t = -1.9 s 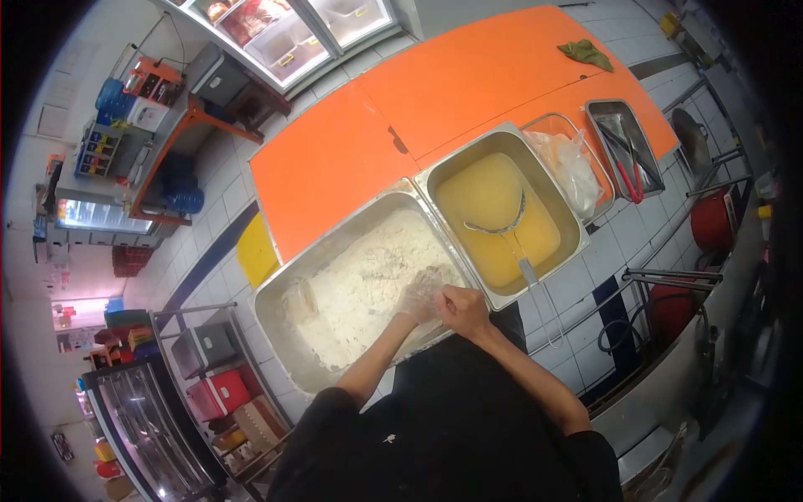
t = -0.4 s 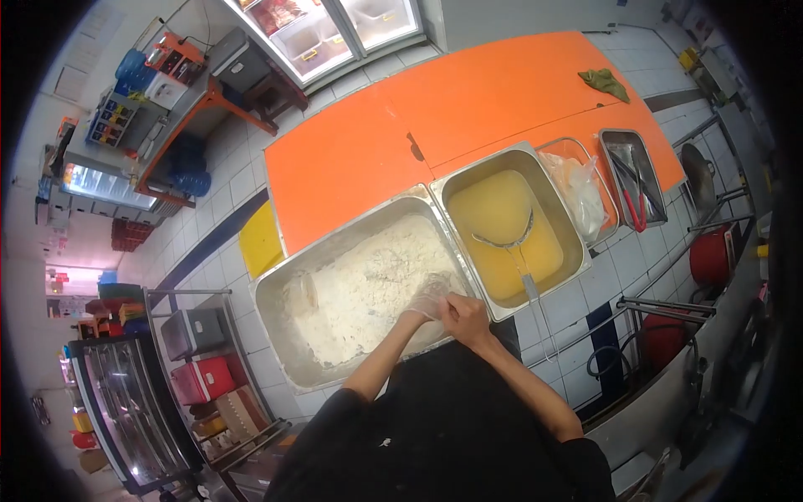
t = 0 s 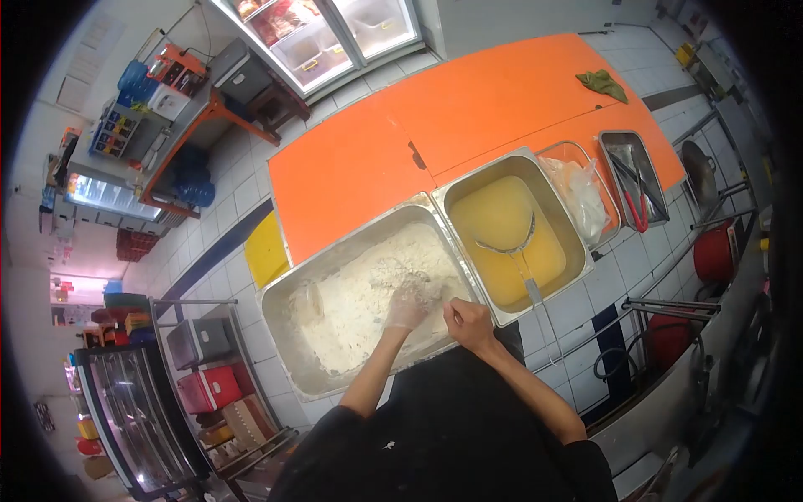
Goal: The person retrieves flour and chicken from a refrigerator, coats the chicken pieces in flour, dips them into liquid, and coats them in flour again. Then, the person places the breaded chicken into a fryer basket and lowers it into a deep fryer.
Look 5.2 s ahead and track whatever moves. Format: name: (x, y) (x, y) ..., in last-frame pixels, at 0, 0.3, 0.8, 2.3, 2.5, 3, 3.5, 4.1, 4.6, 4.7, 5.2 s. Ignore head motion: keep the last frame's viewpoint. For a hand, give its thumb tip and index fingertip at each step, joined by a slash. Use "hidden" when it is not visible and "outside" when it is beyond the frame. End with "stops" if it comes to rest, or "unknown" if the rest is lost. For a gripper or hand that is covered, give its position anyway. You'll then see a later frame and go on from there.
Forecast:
flour-coated chicken piece: (414, 284) (420, 286) (414, 283) (412, 268) (389, 276) (389, 276) (381, 275) (380, 281) (411, 291) (412, 298) (378, 264)
left hand: (434, 303)/(435, 287) (439, 295)/(436, 285) (440, 300)/(428, 283) (422, 278)/(421, 262) (424, 315)/(422, 309) (434, 307)/(433, 300) (389, 268)/(376, 264) (391, 285)/(382, 270) (424, 293)/(415, 289) (425, 299)/(417, 297) (390, 264)/(382, 262)

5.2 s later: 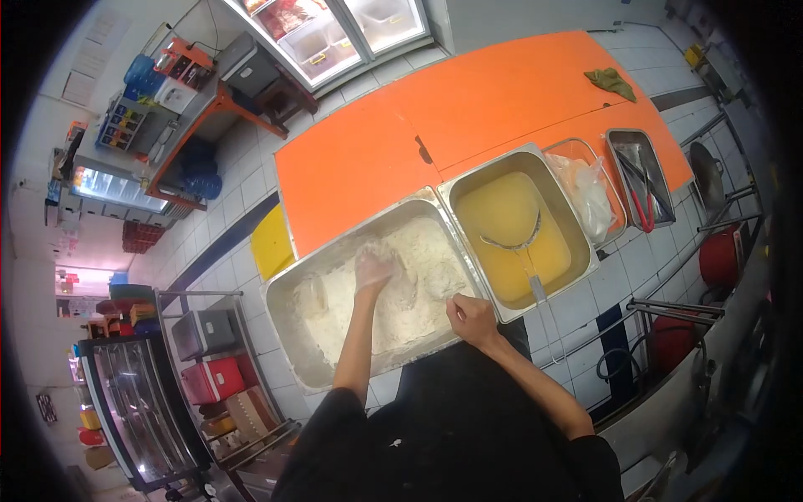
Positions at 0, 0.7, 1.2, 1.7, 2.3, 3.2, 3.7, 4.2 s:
flour-coated chicken piece: (383, 257) (385, 273) (403, 302) (432, 274) (443, 300) (408, 305) (389, 307) (358, 307)
left hand: (395, 258)/(386, 256) (406, 285)/(398, 271) (419, 312)/(411, 299) (442, 283)/(430, 271) (454, 311)/(450, 302) (371, 300)/(362, 293) (390, 320)/(377, 315) (349, 315)/(333, 320)
right hand: (451, 301)/(460, 311) (451, 301)/(459, 310) (450, 300)/(461, 311) (448, 301)/(459, 310) (446, 299)/(455, 309) (319, 309)/(316, 300) (385, 259)/(379, 255) (423, 245)/(422, 250)

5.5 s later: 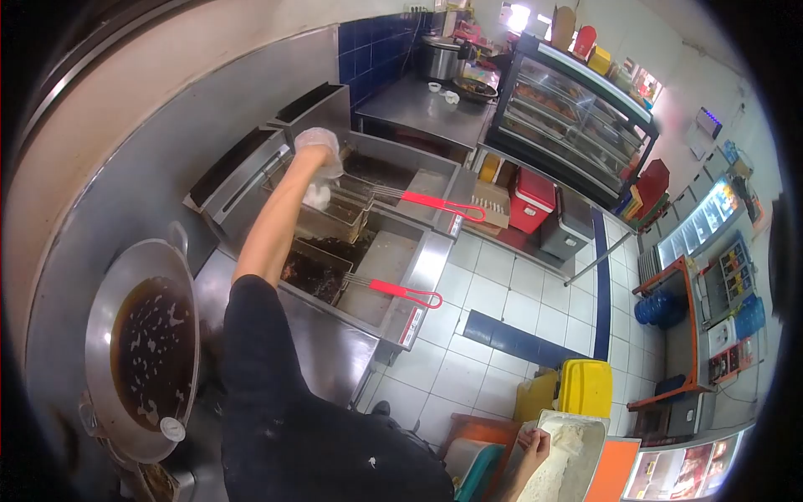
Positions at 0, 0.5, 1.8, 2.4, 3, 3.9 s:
flour-coated chicken piece: (317, 192) (321, 202) (321, 202) (321, 202) (325, 209) (322, 217)
left hand: (331, 159)/(328, 150) (582, 347)/(583, 335) (431, 379)/(434, 369) (367, 397)/(366, 394) (414, 428)/(415, 429) (410, 429)/(414, 431)
right hand: (539, 430)/(533, 433) (529, 446)/(534, 441) (528, 346)/(529, 339) (393, 195)/(398, 199) (399, 222)/(407, 224) (375, 231)/(377, 223)

